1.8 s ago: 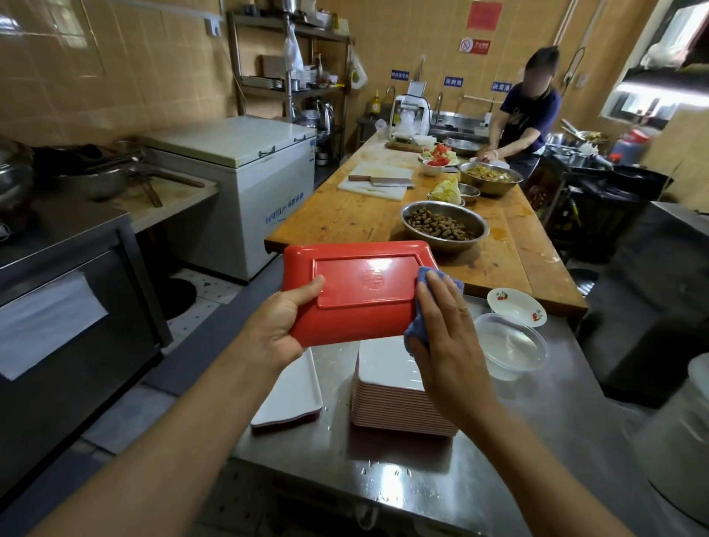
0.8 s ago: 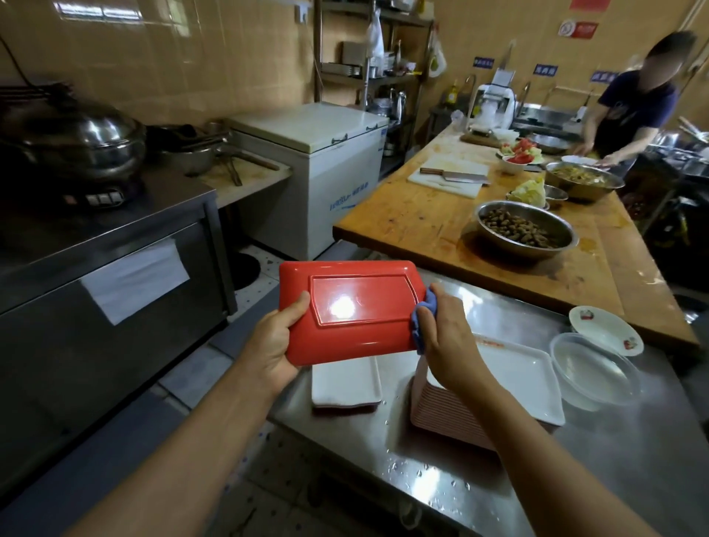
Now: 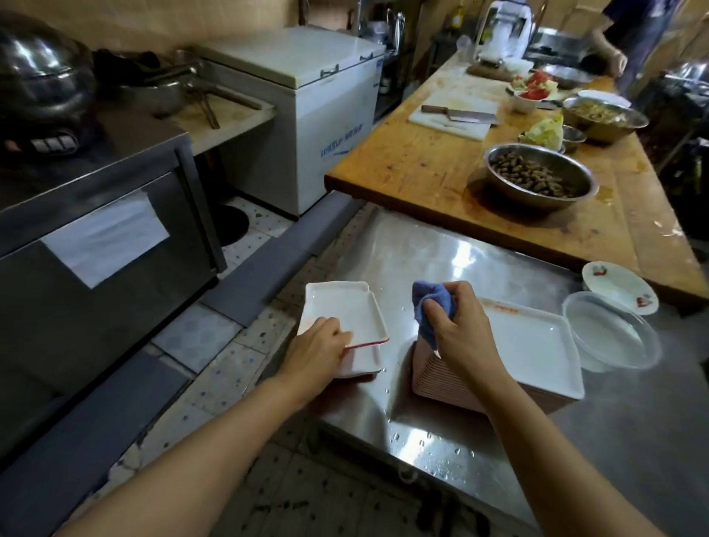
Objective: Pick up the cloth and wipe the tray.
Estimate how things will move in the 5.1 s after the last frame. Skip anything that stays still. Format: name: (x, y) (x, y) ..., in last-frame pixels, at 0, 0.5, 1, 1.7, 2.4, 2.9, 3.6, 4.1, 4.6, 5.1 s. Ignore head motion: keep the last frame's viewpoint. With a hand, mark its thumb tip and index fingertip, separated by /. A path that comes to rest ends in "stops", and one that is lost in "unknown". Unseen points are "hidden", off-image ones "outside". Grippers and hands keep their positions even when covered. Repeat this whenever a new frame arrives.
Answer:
blue cloth: (430, 304) (462, 308) (483, 319) (453, 304) (548, 361) (446, 337) (518, 340) (487, 352) (593, 378) (630, 410)
red and white rectangular tray: (342, 314) (343, 330) stops
left hand: (346, 341)/(348, 331) (346, 367)/(350, 347) (364, 373)/(351, 341) (432, 339)/(443, 307) (426, 342)/(443, 308) (426, 321)/(441, 305) (432, 335)/(438, 310) (429, 332)/(435, 307) (457, 337)/(451, 303) (499, 369)/(514, 356)
right hand: (430, 299)/(431, 291) (460, 301)/(463, 292) (481, 311)/(483, 302) (452, 322)/(452, 304) (560, 385)/(540, 378) (455, 344)/(441, 334) (516, 357)/(513, 352) (499, 378)/(477, 349) (602, 395)/(590, 376) (635, 415)/(625, 420)

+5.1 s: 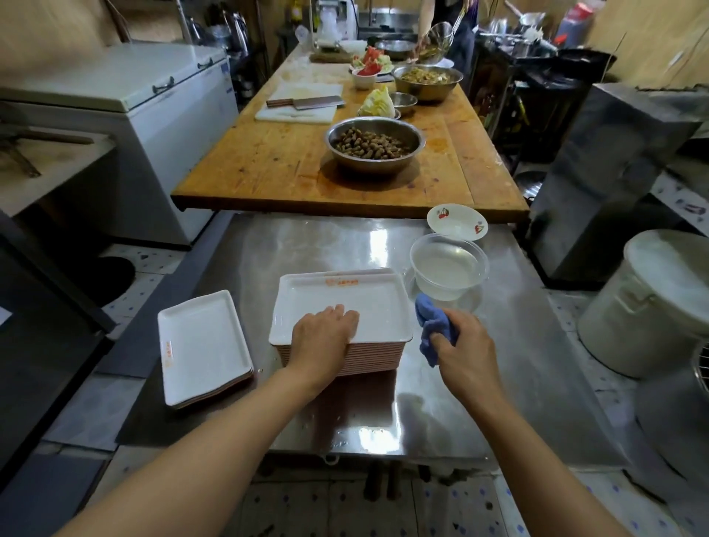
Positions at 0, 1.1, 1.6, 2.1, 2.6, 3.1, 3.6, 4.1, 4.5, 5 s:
blue cloth: (432, 326) (193, 184) (278, 216) (336, 286) (327, 262) (304, 249) (312, 260) (159, 292) (197, 255) (227, 294)
red and white rectangular tray: (342, 307) (223, 321) (230, 293) (258, 265) (257, 296) (223, 293) (232, 277) (228, 271) (153, 305) (91, 321)
left hand: (341, 330)/(352, 314) (203, 289)/(220, 267) (198, 269)/(210, 246) (219, 254)/(221, 227) (234, 279)/(231, 224) (167, 290)/(184, 242) (176, 273)/(179, 266) (150, 273)/(181, 265) (78, 302)/(100, 289) outside/(6, 322)
right hand: (436, 329)/(430, 335) (200, 231)/(197, 173) (263, 234)/(292, 176) (303, 297)/(317, 253) (306, 290)/(289, 221) (290, 261)/(290, 199) (309, 308)/(303, 238) (148, 350)/(148, 276) (186, 296)/(194, 232) (226, 289)/(214, 279)

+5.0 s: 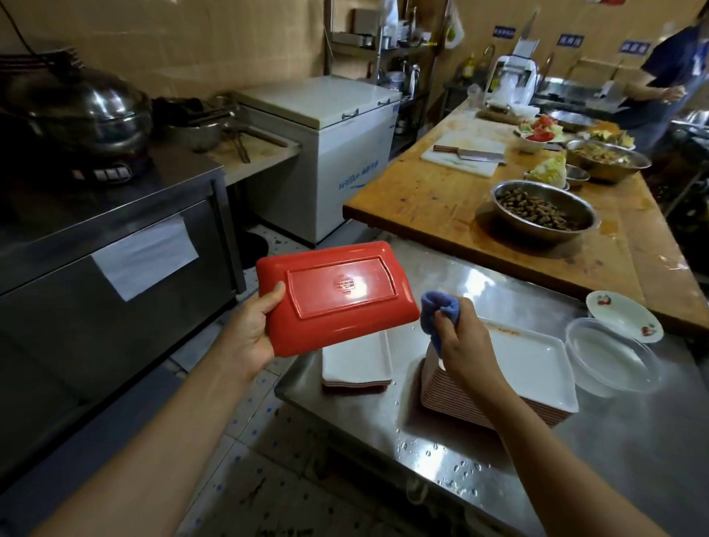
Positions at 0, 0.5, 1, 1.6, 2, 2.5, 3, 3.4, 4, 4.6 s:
blue cloth: (438, 312) (449, 328) (472, 330) (502, 331) (464, 316) (527, 340) (529, 381) (448, 347) (539, 353) (470, 367)
red and white rectangular tray: (337, 296) (357, 325) (359, 345) (355, 336) stops
left hand: (290, 284)/(299, 277) (363, 344)/(365, 341) (370, 382)/(366, 373) (401, 352)/(387, 346) (445, 346)/(446, 320) (434, 353)/(443, 326) (436, 353)/(443, 327) (439, 339)/(448, 327) (439, 351)/(444, 330) (439, 344)/(444, 324)
right hand: (440, 308)/(430, 296) (450, 322)/(445, 314) (475, 325)/(473, 314) (499, 328)/(512, 320) (454, 325)/(464, 311) (528, 349)/(513, 342) (534, 393)/(524, 387) (449, 353)/(447, 334) (532, 366)/(541, 350) (477, 389)/(466, 363)

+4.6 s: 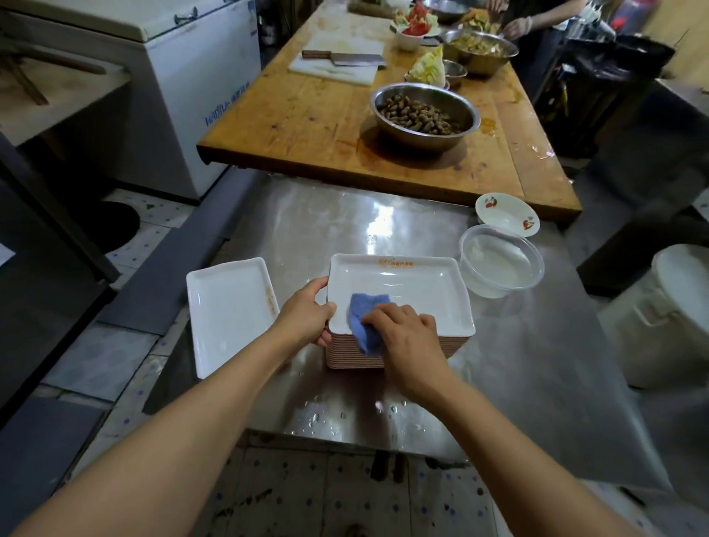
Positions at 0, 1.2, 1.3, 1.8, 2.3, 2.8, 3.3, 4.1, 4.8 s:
blue cloth: (366, 319) (463, 321) (458, 319) (533, 339) (533, 242) (313, 150) (393, 179) (473, 280) (459, 224)
red and white rectangular tray: (399, 295) (399, 295) (399, 295) (410, 299) (399, 266) (337, 288) (348, 271) (385, 284) (362, 254)
left hand: (329, 301)/(333, 275) (406, 338)/(412, 302) (402, 331)/(412, 301) (401, 318)/(409, 320) (370, 250)/(381, 240) (296, 249)/(308, 232) (295, 238)/(304, 222) (361, 225)/(346, 137) (317, 236)/(308, 163)
right hand: (377, 341)/(361, 316) (489, 342)/(462, 324) (477, 341)/(453, 329) (542, 345)/(526, 334) (526, 240)/(538, 225) (307, 181)/(301, 87) (390, 177)/(424, 111) (449, 309)/(438, 236) (451, 237)/(441, 154)

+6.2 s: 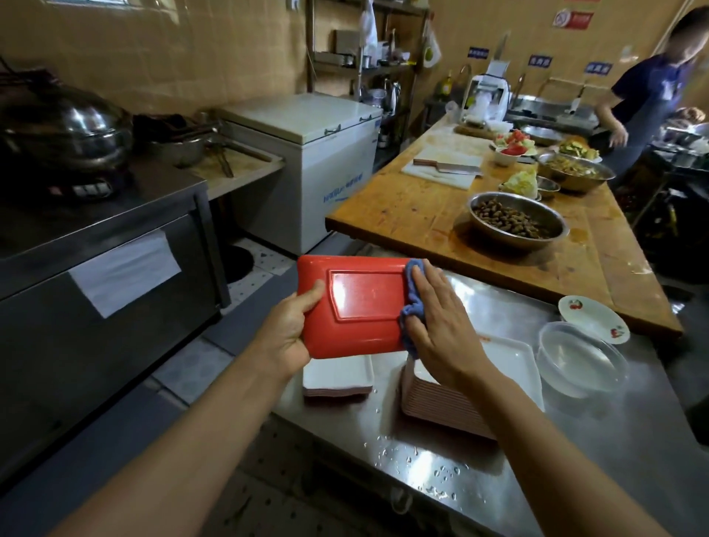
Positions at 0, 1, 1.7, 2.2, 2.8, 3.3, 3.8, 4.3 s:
blue cloth: (412, 301) (432, 338) (466, 349) (443, 326) (504, 348) (498, 391) (429, 360) (437, 347)
red and white rectangular tray: (360, 306) (336, 337) stops
red and white rectangular tray: (496, 371) (496, 371) (496, 371) (496, 371) (496, 371) (496, 371) (480, 349) (482, 347)
left hand: (327, 282)/(336, 283) (347, 362)/(351, 353) (351, 392)/(349, 363) (420, 345)/(411, 322) (414, 360)/(420, 336) (413, 360)/(421, 337) (408, 346)/(424, 331) (422, 347)/(417, 336)
right hand: (408, 311)/(415, 260) (433, 332)/(439, 330) (466, 343)/(471, 341) (438, 333)/(444, 321) (499, 355)/(492, 350) (504, 400)/(489, 385) (433, 366)/(426, 351) (436, 362)/(433, 338)

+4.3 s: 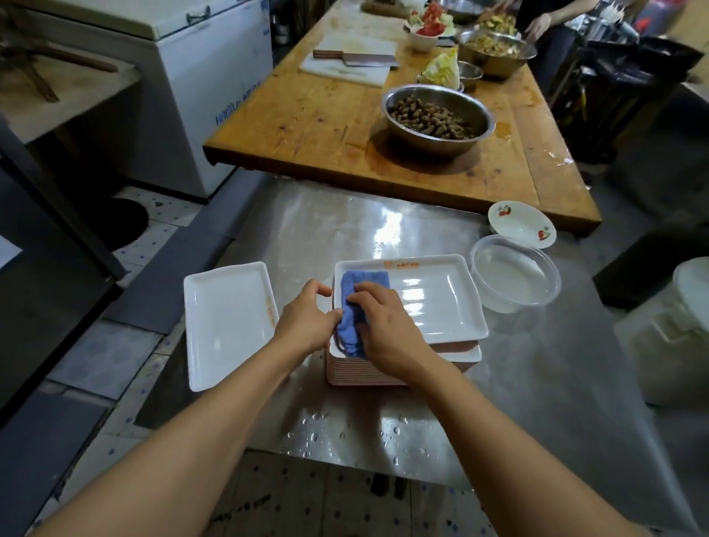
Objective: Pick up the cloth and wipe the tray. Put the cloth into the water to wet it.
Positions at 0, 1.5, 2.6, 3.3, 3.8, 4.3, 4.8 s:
blue cloth: (357, 306) (400, 336) (391, 354) (530, 283) (557, 252) (562, 268) (529, 252)
red and white rectangular tray: (408, 301) (422, 323) stops
left hand: (339, 308)/(332, 294) (333, 313)/(332, 294) (380, 314)/(380, 315) (513, 274)/(521, 278) (563, 253)/(561, 264) (547, 254)/(544, 249) (536, 234)/(529, 258)
right hand: (357, 325)/(350, 294) (410, 366)/(396, 360) (408, 341)/(364, 344) (540, 288)/(555, 281) (567, 260)/(567, 257) (555, 275)/(541, 271) (532, 248)/(528, 244)

